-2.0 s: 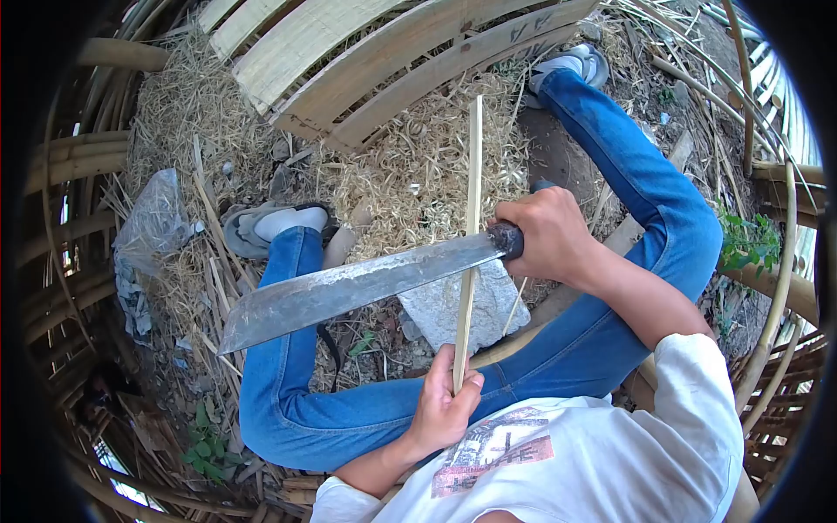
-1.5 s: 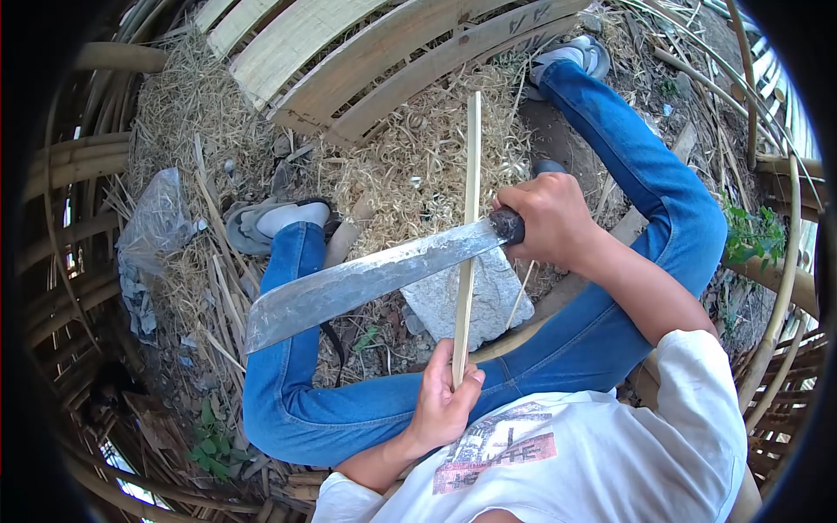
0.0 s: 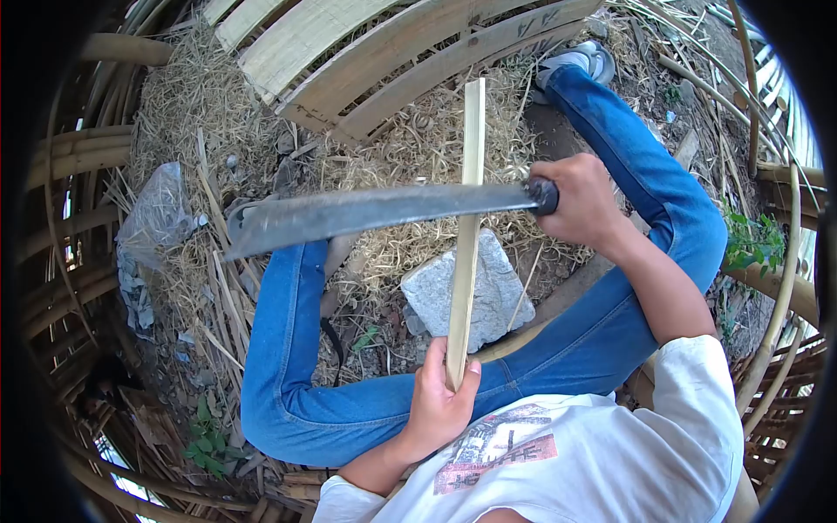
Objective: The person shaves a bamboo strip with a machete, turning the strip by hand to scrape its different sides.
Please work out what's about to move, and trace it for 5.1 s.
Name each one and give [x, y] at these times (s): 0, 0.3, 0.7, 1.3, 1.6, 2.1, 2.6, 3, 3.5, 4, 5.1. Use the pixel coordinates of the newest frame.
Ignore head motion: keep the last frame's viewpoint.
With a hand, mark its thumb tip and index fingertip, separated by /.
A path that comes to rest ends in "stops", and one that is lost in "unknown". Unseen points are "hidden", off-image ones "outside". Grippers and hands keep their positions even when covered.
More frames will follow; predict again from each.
machete with dark handle: [421, 203] [409, 261] [418, 258] [462, 123] [435, 204] [513, 59] [450, 178] [439, 225] [440, 204] [435, 225] [430, 218]
pale bamboo strip: [467, 248] [460, 248] [459, 249] [485, 247] [473, 248] [500, 250] [469, 247] [472, 254] [468, 261] [463, 263] [461, 264]
left hand: [475, 361]/[464, 357] [469, 350]/[455, 347] [466, 356]/[454, 347] [467, 365]/[456, 353] [463, 363]/[451, 356] [469, 377]/[460, 365] [475, 354]/[453, 347] [487, 364]/[474, 352] [474, 351]/[475, 361] [481, 347]/[468, 357] [474, 352]/[473, 357]
right hand: [541, 201]/[537, 189] [518, 247]/[515, 230] [517, 237]/[522, 218] [575, 160]/[572, 142] [544, 197]/[543, 181] [611, 119]/[609, 96] [567, 182]/[565, 168] [553, 208]/[552, 194] [553, 201]/[548, 186] [539, 213]/[542, 202] [535, 215]/[537, 205]

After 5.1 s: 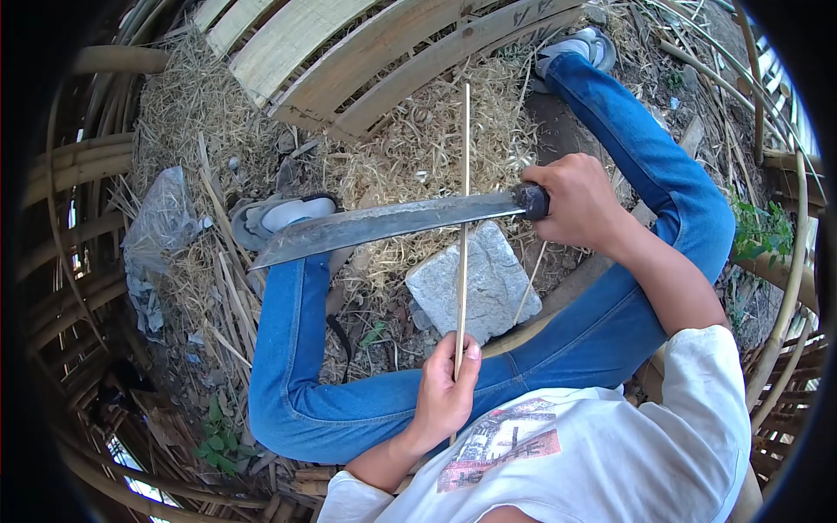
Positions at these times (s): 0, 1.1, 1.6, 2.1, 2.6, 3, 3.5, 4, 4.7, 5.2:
machete with dark handle: [429, 213] [425, 232] [435, 213] [471, 122] [485, 65] [562, 17] [422, 246] [418, 305] [450, 185] [493, 90]
pale bamboo strip: [463, 259] [476, 251] [478, 253] [488, 255] [501, 227] [464, 207] [443, 242] [443, 242] [495, 246] [502, 251]
left hand: [478, 347]/[476, 353] [474, 351]/[482, 348] [472, 357]/[476, 354] [475, 364]/[478, 359] [473, 370]/[478, 357] [462, 368]/[470, 357] [446, 330]/[451, 321] [444, 328]/[444, 307] [474, 345]/[471, 333] [468, 358]/[464, 335]
right hand: [536, 207]/[539, 197] [535, 217]/[540, 201] [555, 208]/[556, 184] [586, 140]/[578, 105] [608, 116]/[604, 90] [612, 86]/[628, 95] [542, 225]/[543, 209] [521, 265]/[523, 242] [556, 194]/[558, 175] [606, 130]/[599, 97]

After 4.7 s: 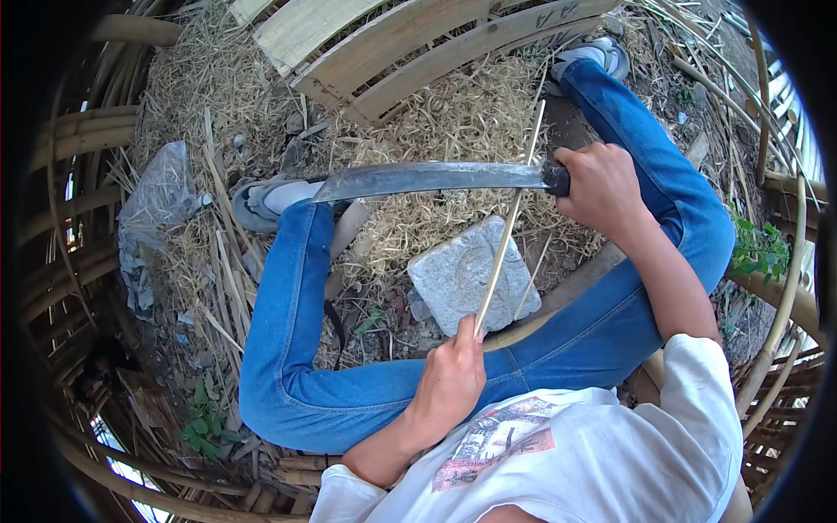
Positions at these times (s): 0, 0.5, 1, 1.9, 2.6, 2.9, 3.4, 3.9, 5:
machete with dark handle: [464, 175] [514, 87] [574, 46] [662, 53] [657, 43] [655, 31] [648, 22] outside hidden
pale bamboo strip: [506, 238] [513, 243] [469, 269] [523, 229] [533, 169] [529, 173] [526, 175] [528, 174] [509, 182]
left hand: [479, 335]/[476, 324] [473, 348]/[470, 325] [464, 323]/[482, 308] [351, 275]/[405, 314] [321, 290]/[387, 335] [386, 275]/[413, 284] [423, 286]/[396, 240] [193, 281]/[177, 266] [288, 286]/[263, 238]
right hand: [568, 192]/[571, 174] [620, 136]/[616, 104] [598, 119]/[607, 122] [624, 97]/[597, 83] [618, 100]/[603, 80] [617, 101]/[602, 81] [615, 100]/[599, 81] [617, 97]/[603, 81] [626, 85]/[612, 60]

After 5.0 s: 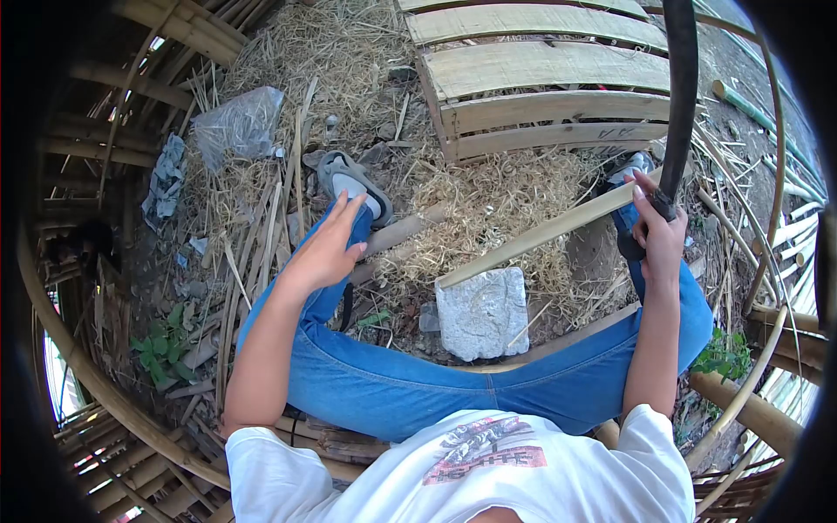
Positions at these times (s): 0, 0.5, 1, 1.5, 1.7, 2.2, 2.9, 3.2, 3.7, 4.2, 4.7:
machete with dark handle: [683, 85] [677, 98] [670, 112] [662, 112] [619, 129] [478, 180] [440, 226] [437, 227] [431, 217] [431, 228] [429, 229]
pale bamboo strip: [549, 229] [547, 228] [540, 244] [465, 235] [461, 239] [459, 245] [446, 283] [443, 281] [443, 266] stops
left hand: [364, 239]/[361, 196] [414, 243]/[404, 220] [487, 321]/[510, 308] [469, 288]/[458, 281] [468, 293]/[455, 286] [468, 285]/[451, 284] [467, 298]/[449, 301] [465, 296]/[445, 298] [462, 287]/[445, 294] stops
right hand: [637, 189]/[635, 174] [628, 184]/[621, 169] [617, 179]/[603, 161] [615, 182]/[608, 175] [583, 202]/[581, 198] [527, 236]/[539, 236] [494, 267]/[509, 265] [493, 266]/[506, 263] [487, 256]/[504, 256] [490, 265]/[500, 254] [494, 272]/[497, 260]

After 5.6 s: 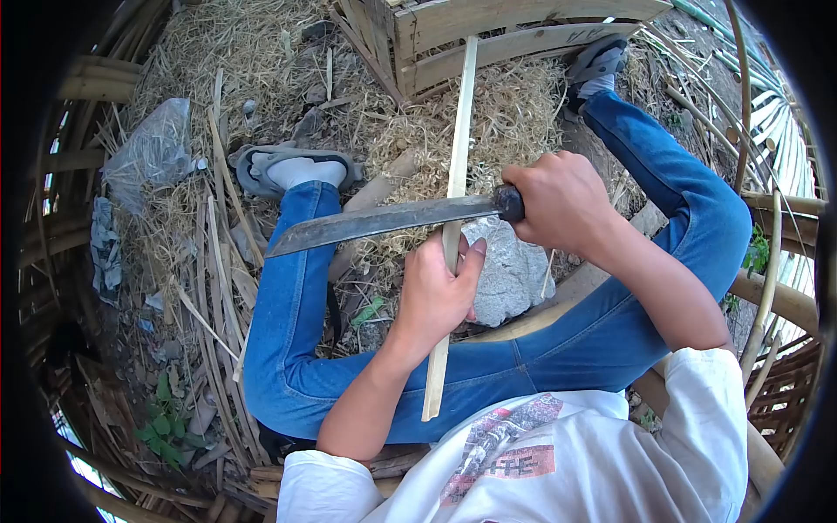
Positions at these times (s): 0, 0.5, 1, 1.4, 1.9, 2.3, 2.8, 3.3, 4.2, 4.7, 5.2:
machete with dark handle: [412, 213] [409, 213] [417, 214] [420, 208] [426, 152] [419, 191] [430, 151] [420, 188] [443, 126] [421, 182] [442, 184]
pale bamboo strip: [452, 225] [447, 222] [453, 221] [452, 221] [450, 223] [455, 220] [455, 223] [458, 219] [450, 229] [461, 228] [477, 221]
left hand: [484, 242]/[471, 261] [477, 240]/[463, 253] [485, 241]/[464, 253] [485, 239]/[462, 250] [485, 244]/[460, 252] [483, 244]/[464, 250] [483, 252]/[462, 257] [487, 245]/[464, 251] [474, 244]/[453, 252] [490, 250]/[466, 257] [506, 266]/[482, 266]
right hand: [525, 213]/[528, 196] [518, 204]/[521, 190] [518, 184]/[521, 176] [519, 179]/[519, 167] [538, 150]/[531, 138] [518, 176]/[516, 162] [539, 150]/[533, 140] [523, 170]/[520, 158] [550, 126]/[543, 112] [533, 163]/[524, 152] [551, 161]/[547, 145]

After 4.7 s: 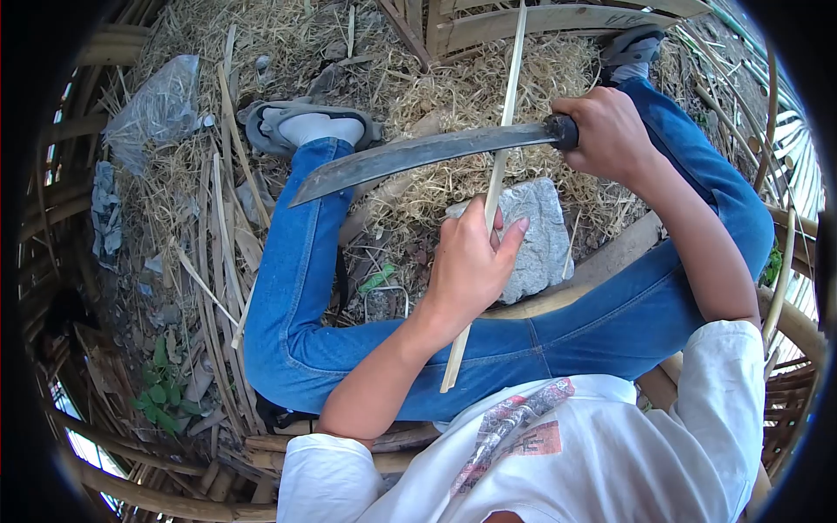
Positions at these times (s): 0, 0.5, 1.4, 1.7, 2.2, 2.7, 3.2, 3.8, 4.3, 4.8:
machete with dark handle: [451, 144] [475, 148] [464, 146] [479, 135] [509, 79] [521, 63] [561, 18] outside hidden [476, 122]
pale bamboo strip: [493, 196] [513, 191] [513, 192] [530, 191] [534, 190] [565, 175] [569, 178] [570, 191] [569, 172] [537, 168]
left hand: [523, 223]/[496, 228] [541, 242]/[514, 240] [551, 257]/[517, 253] [556, 273]/[527, 259] [554, 285]/[527, 267] [566, 288]/[541, 267] [561, 295]/[538, 275] [559, 302]/[536, 281] [555, 300]/[526, 291] [557, 279]/[531, 274]
right hand: [573, 137]/[565, 125] [592, 138]/[589, 120] [594, 154]/[592, 139] [610, 145]/[615, 129] [637, 118]/[641, 104] [643, 116]/[646, 92] [677, 85]/[680, 65] [701, 75]/[706, 57] [748, 73]/[754, 88] [618, 145]/[618, 132]

